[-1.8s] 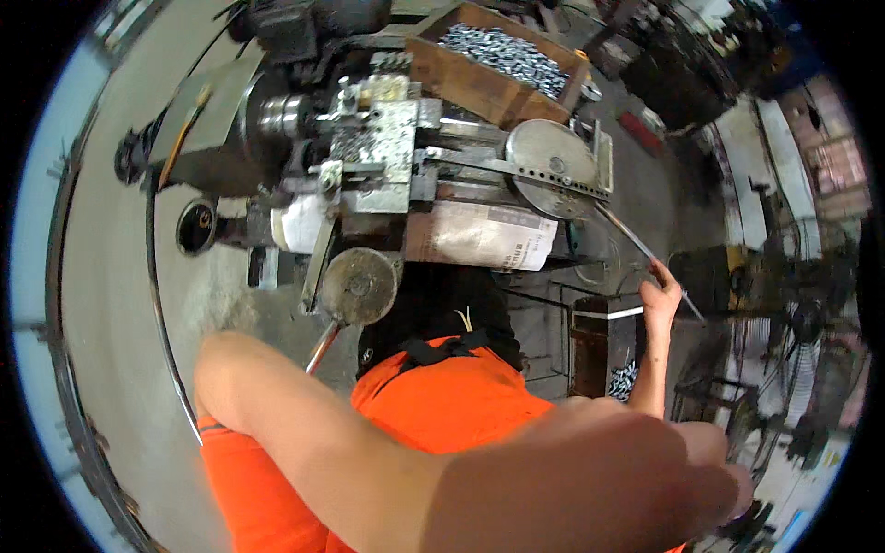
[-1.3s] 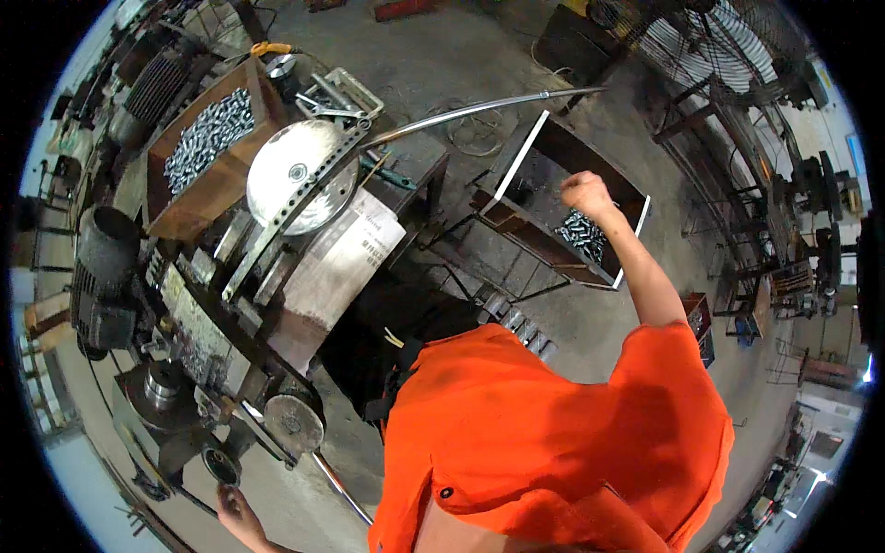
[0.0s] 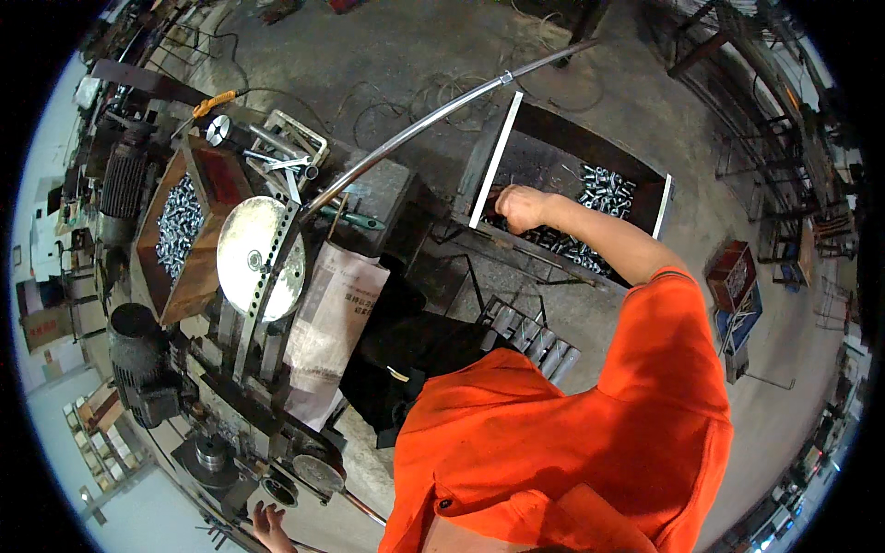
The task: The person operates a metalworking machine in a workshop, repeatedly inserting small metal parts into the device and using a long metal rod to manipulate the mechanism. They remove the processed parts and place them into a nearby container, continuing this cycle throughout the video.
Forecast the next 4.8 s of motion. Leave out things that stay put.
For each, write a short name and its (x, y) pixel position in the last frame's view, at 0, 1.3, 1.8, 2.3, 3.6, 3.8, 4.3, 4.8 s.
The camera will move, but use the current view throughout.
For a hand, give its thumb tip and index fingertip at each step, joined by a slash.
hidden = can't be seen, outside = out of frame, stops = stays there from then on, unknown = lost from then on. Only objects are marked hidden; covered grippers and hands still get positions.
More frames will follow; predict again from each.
long chrome feed lever: (436, 115) (436, 115) (436, 115) (436, 115) (436, 115) (446, 104) (434, 270) (446, 221)
lathe tool carriage: (235, 401) (235, 401) (235, 401) (235, 401) (235, 401) (243, 368) (242, 404) (236, 405)
small metal part: hidden (260, 446) (248, 464) (212, 417) stops
left hand: (267, 509)/(261, 502) (255, 452)/(271, 448) (262, 491)/(256, 482) (350, 549)/(346, 550) (327, 466)/(323, 463) (339, 471)/(330, 467) (366, 484)/(361, 481) (355, 480)/(350, 478)
right hand: (513, 227)/(506, 215) (294, 458)/(268, 463) (263, 469)/(251, 468) (225, 421)/(219, 418) (324, 214)/(297, 199) (485, 109)/(467, 84) (505, 308)/(502, 299) (516, 248)/(516, 233)

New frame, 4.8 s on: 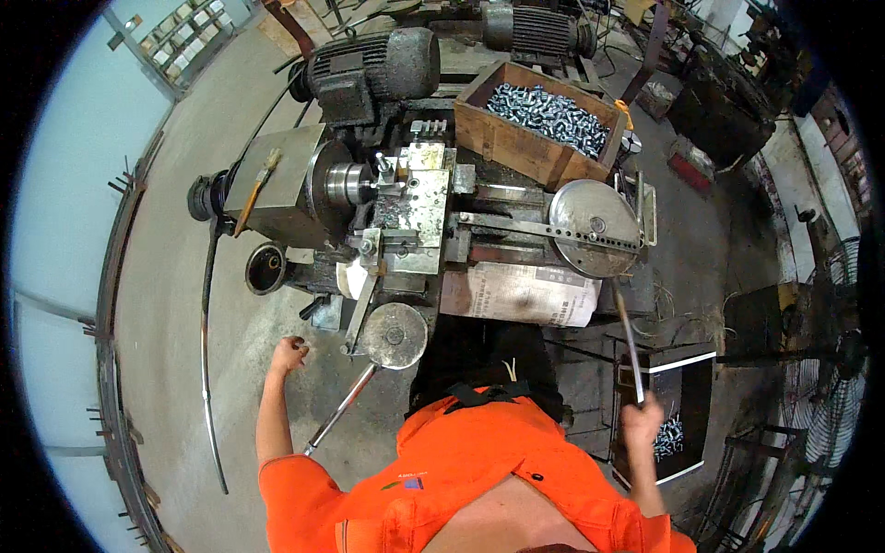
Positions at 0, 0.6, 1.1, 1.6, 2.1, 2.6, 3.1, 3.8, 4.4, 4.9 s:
long chrome feed lever: (632, 353) (699, 316) stops
long dark steel clamping lever: (205, 332) (205, 332) (205, 332) (211, 329) (223, 318) (222, 305) (204, 283) (209, 292) stops
small metal part: (373, 182) (373, 182) (373, 182) (360, 180) (456, 123) hidden hidden hidden hidden hidden
left hand: (307, 349)/(303, 341) (326, 302)/(318, 313) (319, 311)/(310, 309) (223, 349)/(210, 354) (241, 347)/(238, 350) (233, 337)/(231, 337) (211, 338)/(210, 341) (220, 337)/(216, 340) stops
right hand: (633, 407)/(640, 401) (647, 361)/(659, 340) (584, 263)/(582, 232) (374, 206)/(373, 197) (464, 178)/(463, 162) (653, 211)/(653, 189) (652, 409)/(656, 396) (628, 399)/(626, 382) (627, 396)/(629, 391) (632, 398)/(636, 394)

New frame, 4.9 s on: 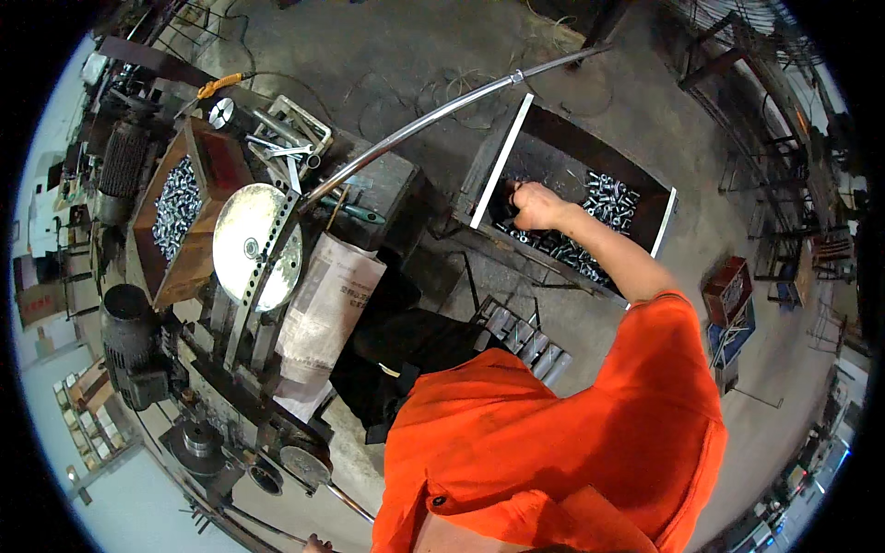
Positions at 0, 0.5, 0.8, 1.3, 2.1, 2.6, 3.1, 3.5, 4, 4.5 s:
long chrome feed lever: (442, 111) (442, 111) (442, 111) (442, 111) hidden hidden hidden hidden (445, 124) (468, 162)
long dark steel clamping lever: (274, 528) (278, 525) (283, 540) outside outside (309, 547) (305, 549) (293, 546) stops
small black switch handle: hidden hidden hidden hidden hidden hidden hidden hidden (301, 458) (288, 477)
lathe tool carriage: (221, 387) (221, 387) (221, 387) (221, 387) (221, 387) (221, 387) (221, 387) (221, 387) (221, 387) (237, 371)
small metal part: hidden (525, 183) (347, 302) (253, 465) (194, 434) (194, 410) (197, 411) (196, 430) stops
left hand: (311, 531)/(312, 531) (307, 527)/(304, 528) (248, 505)/(234, 496) (260, 459)/(276, 451) (276, 526)/(264, 520) (327, 531)/(328, 536) (327, 552)/outside (297, 522)/(291, 525) (311, 457)/(306, 453) (352, 489)/(342, 477)
right hand: (523, 220)/(523, 209) (535, 208)/(524, 189) (415, 325)/(364, 306) (292, 463)/(265, 471) (219, 430)/(209, 427) (213, 408)/(207, 403) (213, 411)/(207, 404) (208, 424)/(193, 426) (350, 190)/(323, 173) (523, 189)/(519, 175)

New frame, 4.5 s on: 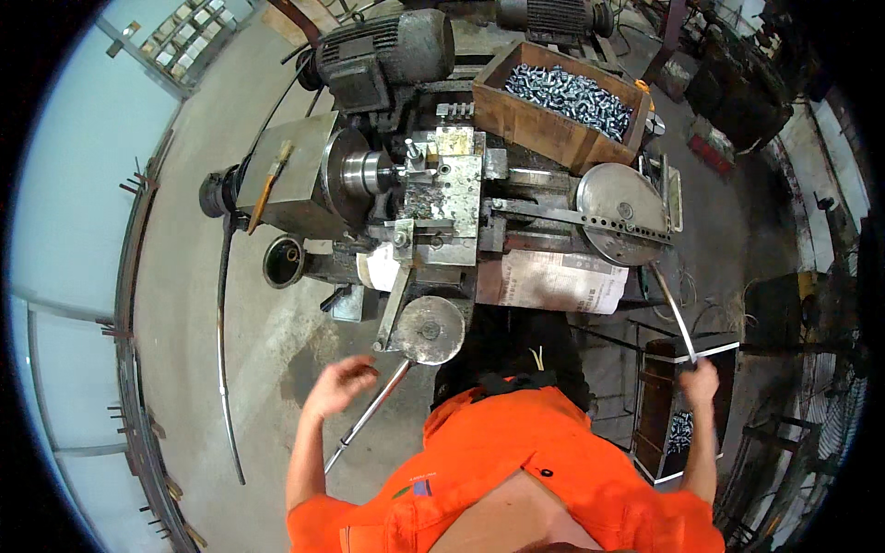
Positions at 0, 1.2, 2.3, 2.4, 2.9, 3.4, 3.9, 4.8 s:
long chrome feed lever: (682, 329) (722, 296) (688, 295) stops
long dark steel clamping lever: (220, 325) (220, 325) (220, 325) (220, 325) (246, 326) (238, 305) (227, 299) (229, 287)
small metal part: (397, 173) (397, 173) (397, 173) (397, 173) (384, 170) (567, 114) hidden hidden
left hand: (373, 380)/(373, 360) (383, 363)/(390, 358) (341, 307)/(332, 304) (310, 307)/(306, 300) (263, 345)/(247, 352) (259, 337)/(259, 338) (242, 331)/(243, 333) (242, 326)/(238, 326)
right hand: (691, 374)/(695, 366) (701, 306)/(724, 279) (598, 266)/(594, 238) (527, 229)/(515, 199) (398, 194)/(398, 187) (565, 141)/(567, 133) (721, 303)/(724, 280) (650, 386)/(648, 368)

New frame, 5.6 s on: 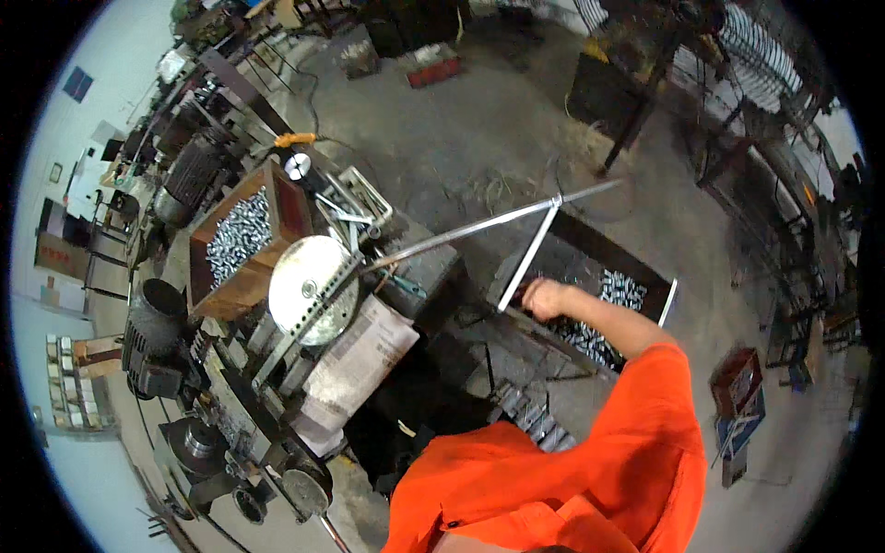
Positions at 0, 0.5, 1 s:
small metal part: hidden (540, 281) (314, 397)
right hand: (538, 314)/(531, 307) (559, 311)/(543, 289) (361, 420)/(321, 415)

